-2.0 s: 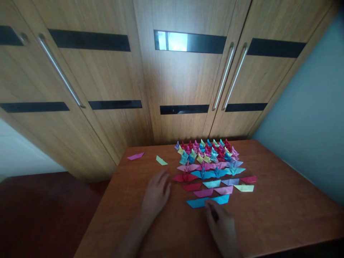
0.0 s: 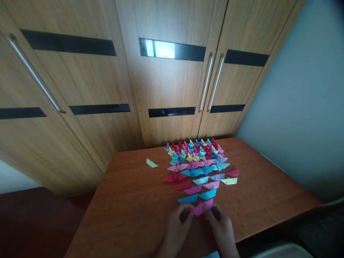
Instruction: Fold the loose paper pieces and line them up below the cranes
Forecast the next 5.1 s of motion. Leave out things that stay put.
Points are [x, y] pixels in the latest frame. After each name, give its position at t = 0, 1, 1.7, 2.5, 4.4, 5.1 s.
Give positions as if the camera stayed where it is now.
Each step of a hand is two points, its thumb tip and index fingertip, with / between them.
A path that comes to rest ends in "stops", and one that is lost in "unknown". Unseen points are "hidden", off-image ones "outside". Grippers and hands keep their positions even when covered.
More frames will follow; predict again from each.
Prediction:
magenta folded paper boat: [202, 208] [224, 190] stops
light green folded paper boat: [152, 163] [152, 163] [152, 163] [151, 164] hidden [242, 186]
left hand: [193, 213]/[195, 211] [190, 216]/[193, 217] [190, 217]/[194, 218] [148, 168]/[148, 161] [166, 203]/[166, 207] [167, 204]/[168, 208]
right hand: [206, 207]/[204, 208] [229, 189]/[232, 193] [238, 187]/[236, 186] [159, 213]/[152, 211] unknown

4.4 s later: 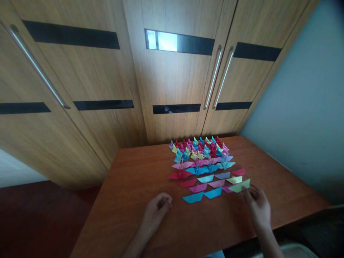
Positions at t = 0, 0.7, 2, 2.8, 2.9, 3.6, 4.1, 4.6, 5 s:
left hand: [171, 200]/[172, 204] [172, 201]/[174, 205] [163, 201]/[169, 190] [164, 202]/[170, 192] stops

